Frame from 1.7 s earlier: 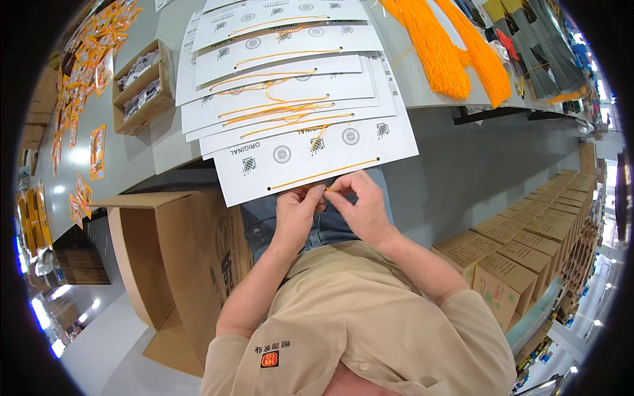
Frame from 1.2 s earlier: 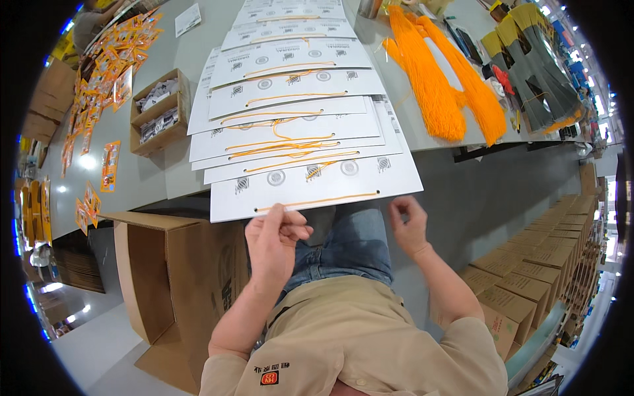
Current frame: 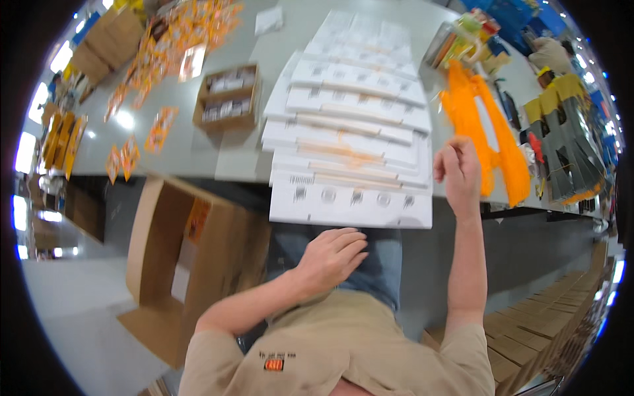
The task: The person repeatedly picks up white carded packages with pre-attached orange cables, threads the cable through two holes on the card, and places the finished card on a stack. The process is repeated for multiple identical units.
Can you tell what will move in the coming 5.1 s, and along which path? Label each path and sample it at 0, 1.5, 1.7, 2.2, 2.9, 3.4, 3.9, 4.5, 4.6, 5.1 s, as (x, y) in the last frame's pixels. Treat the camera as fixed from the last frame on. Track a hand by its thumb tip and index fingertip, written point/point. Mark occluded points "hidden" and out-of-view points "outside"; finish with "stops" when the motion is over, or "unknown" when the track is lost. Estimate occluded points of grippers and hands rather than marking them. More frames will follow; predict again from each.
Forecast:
orange cord: (438, 134) (357, 207) (356, 207) (355, 209) (352, 205) (355, 205) (353, 215) (352, 219) stops
left hand: (361, 255)/(361, 245) (377, 240)/(381, 246) (387, 232)/(390, 239) (381, 223)/(385, 221) (383, 235)/(388, 236) (397, 228)/(401, 226) (377, 248)/(379, 255) (323, 230)/(326, 230) (322, 244)/(326, 245) (289, 266)/(291, 272)
right hand: (438, 153)/(437, 151) (407, 208)/(408, 205) (411, 200)/(412, 197) (415, 205)/(418, 205) (406, 240)/(409, 231) (396, 249)/(398, 227) (389, 242)/(389, 236) (373, 252)/(373, 251) (374, 252)/(374, 252) (369, 250)/(370, 249)

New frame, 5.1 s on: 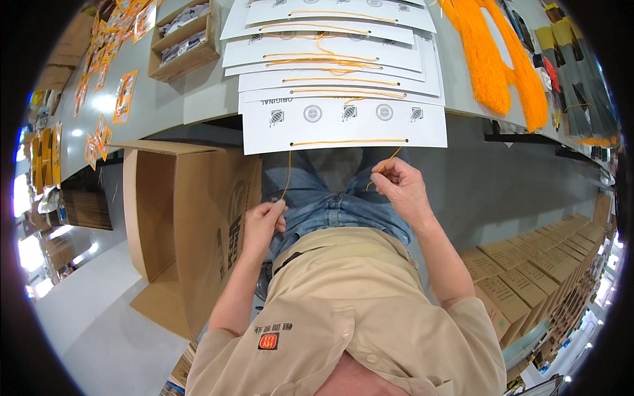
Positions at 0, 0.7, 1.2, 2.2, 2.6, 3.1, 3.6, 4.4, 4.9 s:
white printed card: (346, 123) (352, 127) (352, 127) (342, 89) stops
orange cord: (349, 141) (359, 145) (360, 145) (348, 86) stops
left hand: (284, 203)/(287, 209) (337, 159)/(340, 163) (339, 162)/(343, 164) (269, 167)/(277, 169) (265, 298)/(268, 306) (271, 277)/(273, 285) stops
right hand: (373, 175)/(374, 175) (347, 178)/(347, 176) (348, 175)/(352, 166) (371, 192)/(373, 185) (356, 184)/(357, 177) (353, 188)/(354, 182) (349, 193)/(350, 187) (353, 192)/(354, 186) (356, 186)/(357, 179)

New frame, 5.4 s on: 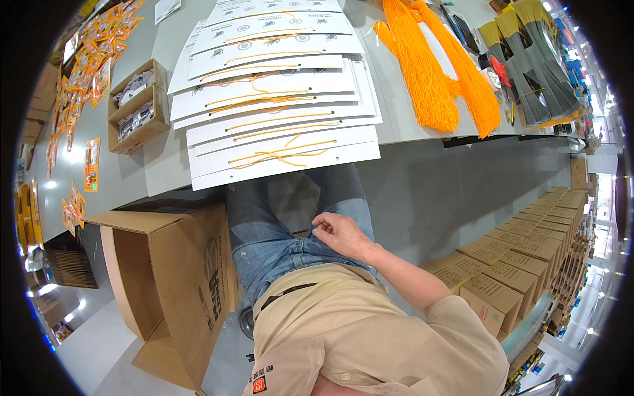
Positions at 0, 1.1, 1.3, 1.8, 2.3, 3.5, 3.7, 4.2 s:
orange cord: hidden hidden hidden (420, 113) (391, 96) (310, 153) (306, 161) (305, 158)
left hand: (258, 321)/(262, 327) (267, 184)/(261, 158) (260, 177)/(256, 155) (260, 165)/(257, 158) (315, 244)/(311, 231) (246, 212)/(260, 208) (254, 219)/(266, 209) (259, 222)/(270, 208)

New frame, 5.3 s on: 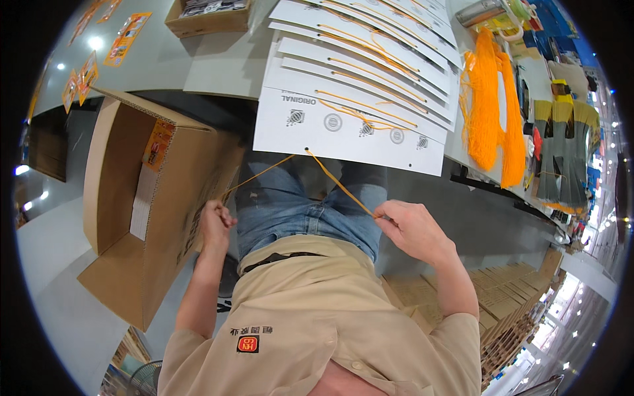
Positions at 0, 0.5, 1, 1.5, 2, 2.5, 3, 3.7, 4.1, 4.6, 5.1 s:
white printed card: (352, 134) (352, 134) (352, 134) (354, 147) (355, 147) (354, 147) (370, 82) (352, 84) (357, 87) (367, 92) (359, 92)
orange cord: (322, 166) (362, 146) (357, 162) (353, 167) (354, 168) (351, 167) (366, 97) stops
orange cord: hidden hidden hidden hidden hidden hidden (458, 92) (446, 99) (444, 119) (451, 136) (455, 134)
left hand: (222, 196)/(227, 201) (388, 188)/(387, 191) (401, 197)/(401, 203) (344, 187)/(340, 195) (342, 177)/(342, 174) (329, 165)/(336, 153) (356, 110)/(345, 79) (322, 102)/(312, 92) (330, 121)/(326, 96) (330, 118)/(331, 113) (324, 133)/(332, 114)
right hand: (381, 215)/(380, 209) (419, 153)/(419, 149) (411, 176)/(412, 168) (350, 189)/(351, 181) (353, 187)/(354, 183) (371, 198)/(378, 197) (451, 110)/(443, 112) (430, 122)/(433, 122) (430, 154)/(433, 154) (453, 161)/(456, 161) (459, 157)/(461, 158)

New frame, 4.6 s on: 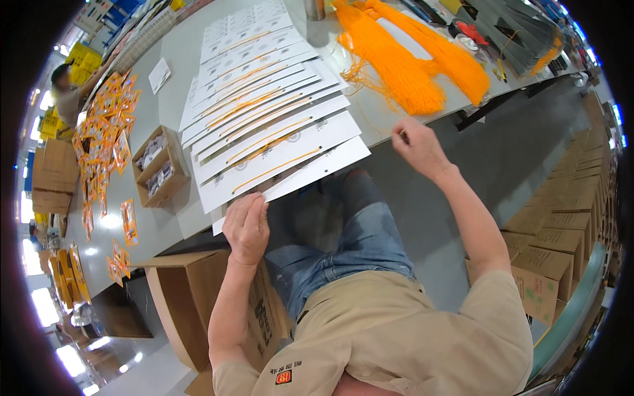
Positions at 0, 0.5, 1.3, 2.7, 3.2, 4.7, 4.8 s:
orange cord: (374, 121) (365, 121) (289, 190) (274, 206) (288, 197) (302, 210) (302, 213)
left hand: (265, 200)/(261, 198) (273, 210)/(266, 196) (340, 258)/(336, 243) (282, 242)/(286, 229) (285, 233)/(288, 223) (369, 215)/(375, 216) (358, 226)/(364, 228)
right hand: (395, 137)/(397, 135) (387, 133)/(391, 131) (292, 218)/(288, 211) (274, 225)/(273, 219) (273, 231)/(269, 224) (358, 197)/(357, 191) (356, 220)/(358, 216)

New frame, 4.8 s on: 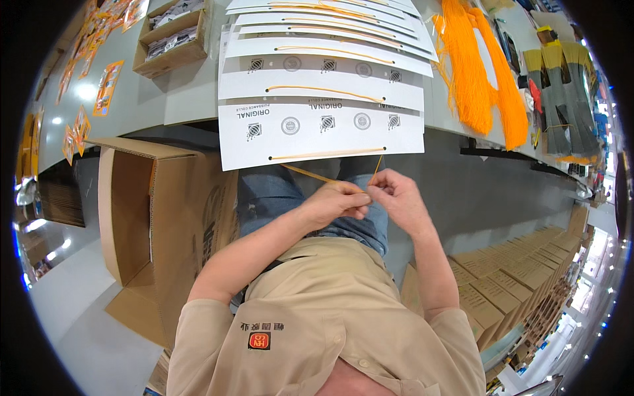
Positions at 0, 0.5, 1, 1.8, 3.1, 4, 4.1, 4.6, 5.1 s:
white printed card: (321, 83) (321, 83) (321, 83) (318, 65) (326, 61) stops
white printed card: (322, 131) (322, 138) (323, 140) (325, 74) (322, 83) stops
white printed card: hidden hidden hidden (341, 108) (324, 121) stops
orange cord: (327, 152) (325, 161) (329, 162) (324, 79) stops
orange cord: hidden hidden hidden (435, 58) (428, 50) (434, 134) (447, 95) (352, 113) (360, 110)
left hand: (364, 191)/(367, 196) (321, 165)/(321, 162) (314, 171)/(318, 165) (305, 100)/(295, 72) (312, 178)/(316, 170) (296, 176)/(304, 179) (280, 159)/(295, 165) (269, 159)/(279, 149) (270, 159)/(276, 154)
right hand: (371, 186)/(372, 183) (330, 190)/(331, 182) (326, 188)/(332, 183) (425, 78)/(427, 78) (430, 70)/(426, 63) (452, 131)/(453, 130) (456, 108)/(453, 106) (287, 142)/(284, 135) (290, 149)/(288, 138)

